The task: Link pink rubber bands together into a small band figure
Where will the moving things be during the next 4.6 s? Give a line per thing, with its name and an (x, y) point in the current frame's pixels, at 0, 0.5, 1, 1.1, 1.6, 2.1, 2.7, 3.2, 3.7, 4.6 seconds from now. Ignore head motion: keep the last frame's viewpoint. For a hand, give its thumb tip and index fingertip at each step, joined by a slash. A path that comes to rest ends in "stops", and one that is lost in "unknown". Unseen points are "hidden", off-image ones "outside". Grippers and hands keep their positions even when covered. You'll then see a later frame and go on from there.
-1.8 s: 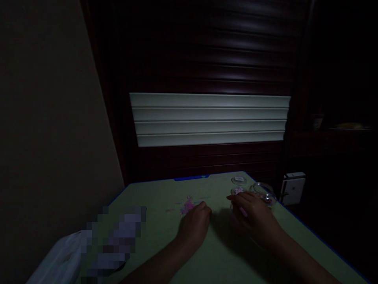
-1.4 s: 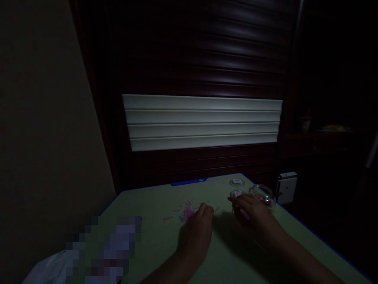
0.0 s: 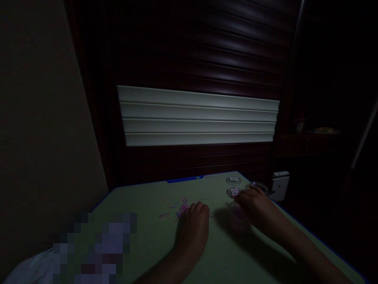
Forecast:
small pink band: hidden hidden hidden hidden hidden hidden (221, 208) (222, 211) (224, 210) (237, 203)
left hand: (205, 213)/(209, 217) (205, 216)/(208, 220) (204, 218)/(208, 220) (203, 217)/(208, 221) (204, 216)/(206, 221) (204, 214)/(208, 217) (212, 216)/(219, 217) (213, 217)/(219, 220) (212, 217)/(220, 219) (210, 215)/(216, 216)
right hand: (242, 203)/(236, 207) (241, 210)/(235, 212) (240, 203)/(237, 209) (239, 202)/(237, 207) (238, 204)/(234, 210) (236, 205)/(233, 210) (232, 211)/(224, 207) (233, 215)/(228, 216) (233, 215)/(229, 219) (242, 203)/(240, 210)

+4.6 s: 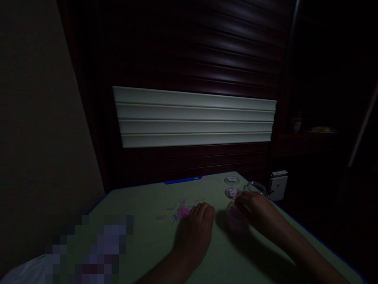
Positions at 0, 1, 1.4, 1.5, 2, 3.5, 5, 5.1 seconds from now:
left hand: (207, 216)/(214, 217) (198, 217)/(204, 219) (200, 216)/(203, 220) (200, 216)/(204, 219) (203, 214)/(209, 215) (213, 217)/(218, 220) (195, 216)/(200, 220) (188, 218)/(193, 222)
right hand: (240, 204)/(238, 211) (236, 206)/(236, 213) (235, 208)/(235, 214) (236, 208)/(235, 213) (234, 208)/(235, 216) (233, 213)/(233, 219) (237, 208)/(230, 208) (237, 209)/(230, 208)

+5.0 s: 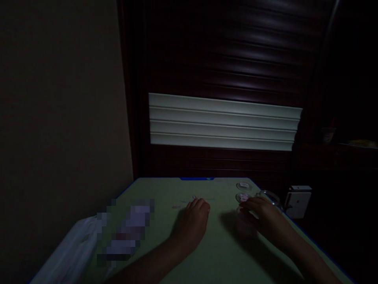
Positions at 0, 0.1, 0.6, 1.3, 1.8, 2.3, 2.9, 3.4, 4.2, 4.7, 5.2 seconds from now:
left hand: (206, 210)/(210, 215) (200, 211)/(203, 215) (187, 214)/(192, 216) (185, 212)/(188, 215) (186, 213)/(188, 217) (185, 213)/(187, 219) (187, 213)/(190, 217) (188, 212)/(192, 215) (191, 215)/(196, 215) stops
right hand: (246, 211)/(239, 210) (246, 211)/(239, 209) (233, 210)/(227, 209) (202, 215)/(195, 211) (201, 215)/(196, 212) (203, 218)/(200, 220) (205, 219)/(201, 223) (205, 218)/(199, 217) (204, 215)/(199, 216) (205, 216)/(202, 220) (216, 212)/(214, 217)

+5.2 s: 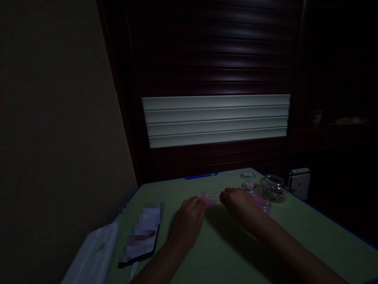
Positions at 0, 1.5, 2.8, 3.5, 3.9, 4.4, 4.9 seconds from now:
left hand: (204, 208)/(208, 209) (200, 208)/(203, 212) (198, 217)/(200, 222) (198, 216)/(200, 221) (194, 214)/(199, 213) (199, 209)/(204, 209) (202, 212)/(208, 213)
right hand: (227, 200)/(225, 205) (224, 208)/(221, 209) (223, 214)/(224, 217) (223, 215)/(224, 220) (223, 214)/(223, 219) (218, 205)/(212, 201) (219, 204)/(215, 207)

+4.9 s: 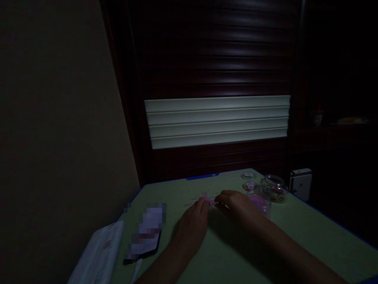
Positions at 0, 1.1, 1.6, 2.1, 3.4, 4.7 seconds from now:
small pink band: (214, 203) (227, 192) (252, 185) (249, 187) hidden hidden
left hand: (204, 211)/(209, 212) (204, 212)/(210, 212) (205, 212)/(211, 212) (205, 213)/(210, 212) (197, 208)/(199, 212) (199, 208)/(203, 211)
right hand: (220, 203)/(216, 207) (237, 193)/(235, 198) (260, 192)/(257, 194) (254, 191)/(253, 192) (226, 212)/(224, 216) (224, 212)/(223, 216)

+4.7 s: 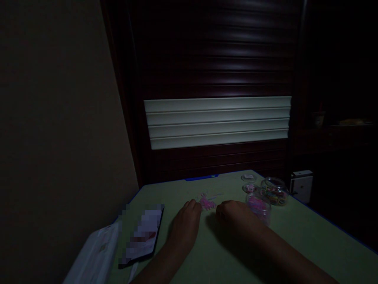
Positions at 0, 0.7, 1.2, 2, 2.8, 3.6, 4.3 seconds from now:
small pink band: hidden (214, 202) (214, 206) (214, 206) (239, 192) (251, 192) hidden
left hand: (197, 211)/(201, 214) (206, 213)/(210, 213) (204, 212)/(209, 210) (206, 212)/(210, 212) (205, 213)/(208, 213) (204, 213)/(208, 214) (202, 210)/(205, 212)
right hand: (222, 215)/(221, 220) (217, 204)/(215, 206) (220, 207)/(219, 213) (223, 209)/(220, 215) (248, 193)/(246, 197) (258, 199)/(254, 201) (228, 203)/(228, 209)

